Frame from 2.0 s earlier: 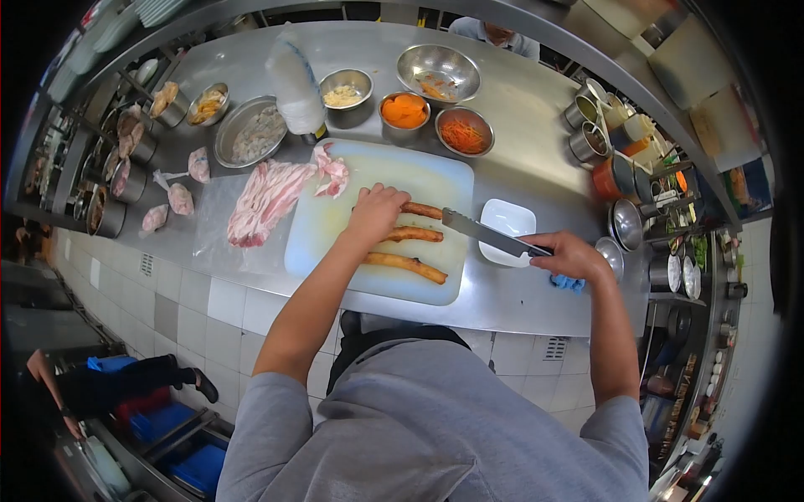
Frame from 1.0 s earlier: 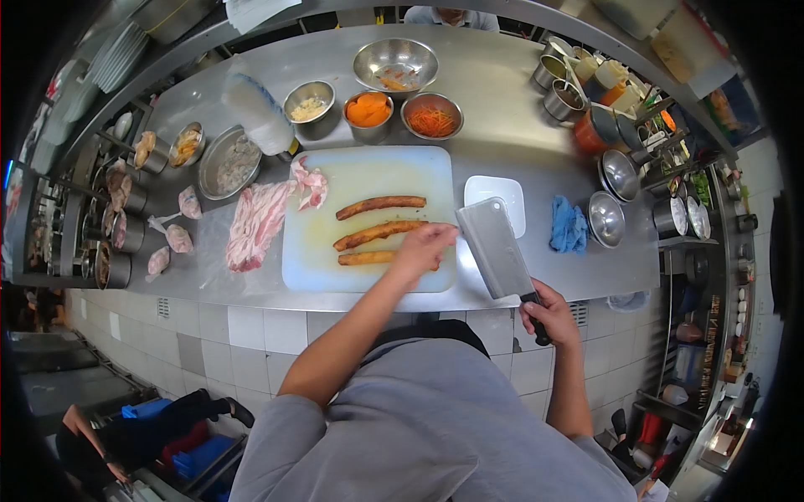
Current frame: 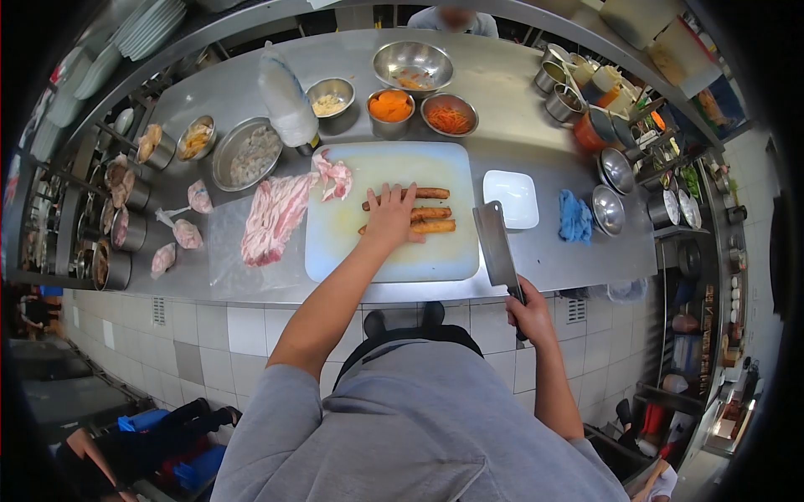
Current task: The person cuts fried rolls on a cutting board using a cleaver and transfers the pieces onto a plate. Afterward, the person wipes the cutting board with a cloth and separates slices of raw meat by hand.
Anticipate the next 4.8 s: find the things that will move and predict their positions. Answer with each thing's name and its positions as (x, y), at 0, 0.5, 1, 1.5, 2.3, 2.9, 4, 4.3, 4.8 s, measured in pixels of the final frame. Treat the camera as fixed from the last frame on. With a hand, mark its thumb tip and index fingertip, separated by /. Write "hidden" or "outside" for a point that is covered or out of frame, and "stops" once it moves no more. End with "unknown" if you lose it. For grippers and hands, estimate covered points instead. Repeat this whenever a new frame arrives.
steel cleaver with black handle: (499, 257) (478, 236) (465, 225) (432, 226) (404, 218) (407, 211) (387, 229) (385, 240) (383, 217)
dark brown fried roll: (408, 195) (406, 204) (400, 205) (403, 204) (396, 206) (394, 205) (393, 205) (389, 205) (387, 204)
brown fried roll: (412, 215) (404, 217) (403, 217) (406, 216) (398, 218) stops
left hand: (420, 238)/(413, 180) (384, 220)/(363, 186) (350, 210)/(350, 194) (369, 209)/(363, 187) (394, 244)/(385, 202) (395, 242)/(386, 201) (375, 249)/(364, 214) stops
right hand: (506, 297)/(507, 273) (484, 269)/(488, 245) (478, 263)/(479, 238) (443, 269)/(448, 240) (411, 251)/(421, 239) (406, 237)/(416, 227) (393, 258)/(405, 252) (390, 269)/(404, 268) (385, 243)/(397, 234)

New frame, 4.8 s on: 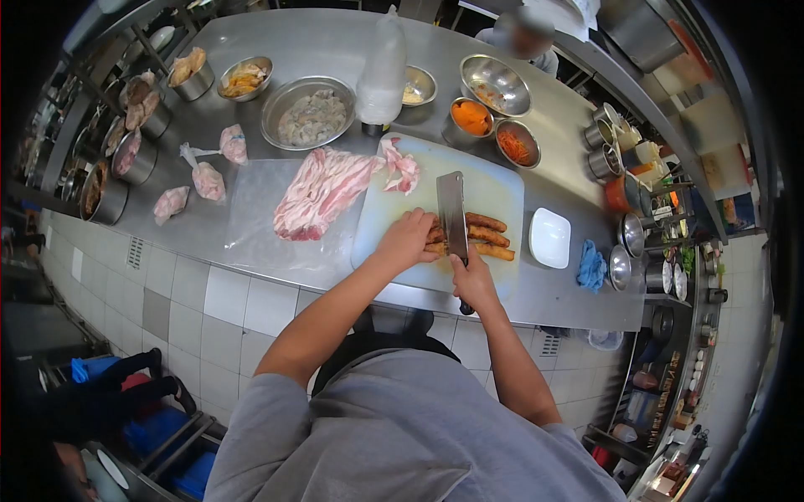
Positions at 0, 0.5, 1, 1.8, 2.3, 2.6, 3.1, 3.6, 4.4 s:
steel cleaver with black handle: (455, 228) (529, 278) (528, 271) (534, 279) (526, 258) (523, 236) (505, 242) (541, 245) (541, 271)
dark brown fried roll: (467, 218) (480, 220) (488, 222) (482, 219) (477, 222) (470, 222) (466, 219) (482, 224) (457, 216)
brown fried roll: (469, 232) (481, 232) (487, 234) (486, 234) (481, 237) (476, 236) (469, 233) (481, 238) (475, 226)
left hand: (435, 257)/(431, 216) (483, 260)/(487, 209) (500, 291)/(503, 274) (491, 256)/(495, 215) (489, 257)/(490, 221) (488, 253)/(492, 223) (485, 253)/(486, 224) (490, 250)/(489, 228) (441, 261)/(428, 213)
right hand: (453, 255)/(461, 248) (521, 302)/(527, 297) (522, 298)/(527, 294) (530, 305)/(533, 300) (526, 289)/(529, 280) (521, 272)/(527, 263) (506, 270)/(511, 267) (539, 278)/(538, 269) (540, 292)/(540, 280)

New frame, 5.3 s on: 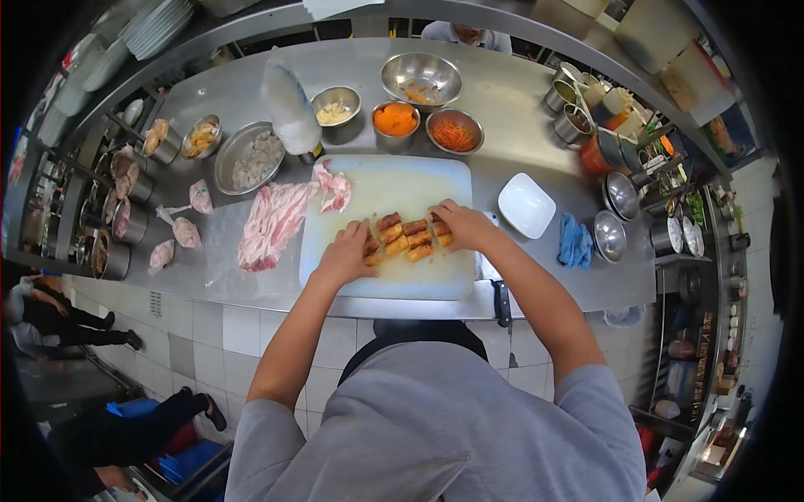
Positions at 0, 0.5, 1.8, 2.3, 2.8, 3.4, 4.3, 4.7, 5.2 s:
golden fried roll: (413, 251) (413, 251) (413, 251) (414, 252) (410, 267) (517, 218) (524, 211) stops
left hand: (372, 271)/(366, 220) (372, 257)/(365, 221) (525, 214)/(528, 189) (404, 251)/(396, 224) (402, 276)/(406, 248) (512, 217)/(524, 195) (388, 227)/(383, 205) (393, 229)/(390, 222) (398, 237)/(394, 221)
right hand: (455, 251)/(431, 203) (452, 244)/(438, 209) (529, 211)/(528, 189) (431, 257)/(423, 229) (429, 266)/(419, 246) (533, 222)/(531, 199) (454, 221)/(443, 201) (432, 235)/(420, 214) (430, 237)/(423, 224)

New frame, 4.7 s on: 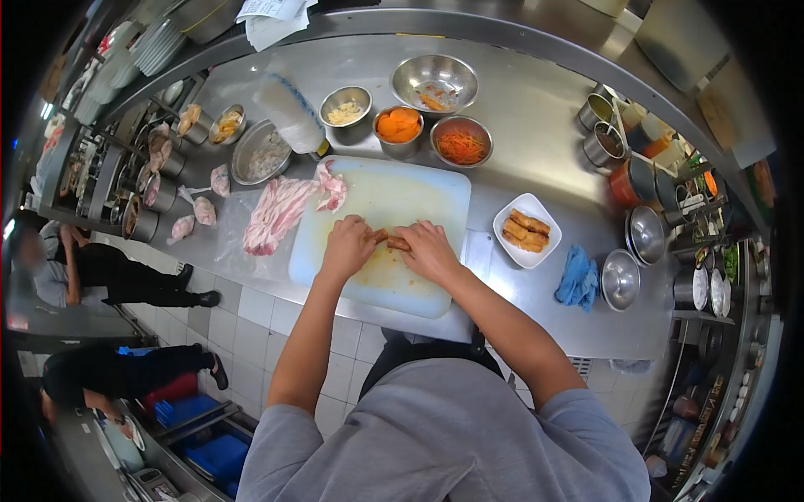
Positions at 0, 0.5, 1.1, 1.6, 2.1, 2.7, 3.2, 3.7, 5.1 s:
dark brown fried roll: (377, 236) (378, 240) (530, 223) (533, 223) (526, 222) (574, 292) (588, 392) (563, 450) hidden
brown fried roll: (398, 243) (399, 248) (545, 231) (546, 230) (541, 227) (585, 296) (587, 401) (557, 460) hidden
golden fried roll: (525, 235) (525, 235) (525, 235) (525, 235) (524, 237) (567, 306) (573, 397) (549, 452) outside
white square plate: (526, 231) (526, 231) (526, 231) (531, 233) (525, 231) (565, 295) (576, 390) (554, 447) outside
blue cloth: (578, 279) (578, 279) (578, 279) (578, 279) (578, 279) (578, 279) (577, 280) (581, 282) (594, 310)
left hand: (370, 239)/(369, 232) (376, 247)/(375, 231) (520, 227)/(527, 216) (522, 230)/(529, 208) (472, 296)/(473, 290) (531, 272)/(550, 255) (575, 287)/(583, 282) (580, 294)/(582, 281) (603, 328)/(614, 307)
right hand: (408, 250)/(398, 227) (407, 252)/(402, 238) (551, 238)/(551, 223) (559, 246)/(571, 229) (533, 255)/(534, 250) (576, 330)/(582, 316) (563, 420)/(572, 415) (531, 464)/(535, 462) outside

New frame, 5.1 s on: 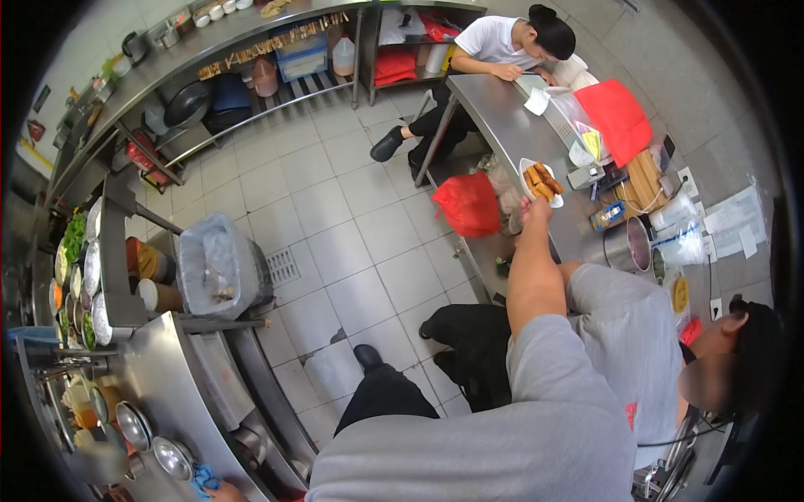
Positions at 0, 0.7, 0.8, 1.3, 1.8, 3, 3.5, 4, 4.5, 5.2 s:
blue cloth: (205, 479) (204, 482) (207, 481) outside outside outside outside outside outside outside
left hand: (204, 472)/(188, 474) (207, 474)/(204, 480) (216, 475)/(209, 479) outside outside outside outside outside outside outside
right hand: (538, 191)/(534, 189) (390, 256)/(389, 263) (328, 345)/(323, 338) outside outside outside outside outside outside outside

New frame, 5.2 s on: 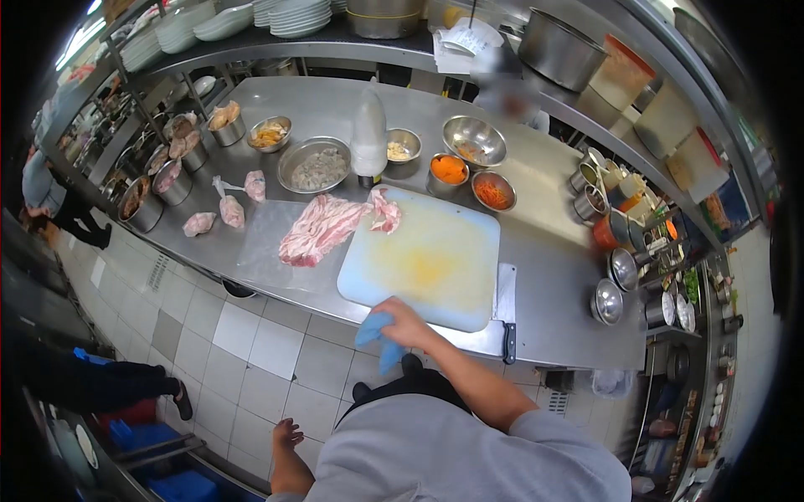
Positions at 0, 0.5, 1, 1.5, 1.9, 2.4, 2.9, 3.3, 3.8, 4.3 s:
steel cleaver with black handle: (506, 302) (506, 302) (506, 302) (506, 302) (506, 302) (510, 302) (462, 281) (384, 340) (489, 278) (590, 338)
blue cloth: (381, 339) (452, 213) (358, 323) (501, 360) (392, 327) (421, 291) (489, 305) (338, 326) (454, 347) (503, 309)
left hand: (290, 411)/(291, 414) (297, 383)/(297, 384) (298, 390)/(297, 389) (321, 376)/(325, 381) (387, 320)/(390, 308) (431, 287)/(419, 263) (486, 313)/(483, 289) (328, 319)/(306, 307) (450, 323)/(453, 324) (507, 311)/(508, 295)
right hand: (385, 326)/(373, 311) (443, 218)/(451, 206) (362, 309)/(349, 291) (494, 352)/(489, 332) (435, 346)/(447, 304) (514, 336)/(520, 319) (484, 339)/(483, 320) (428, 382)/(420, 361) (501, 318)/(501, 307) (583, 367)/(586, 361)

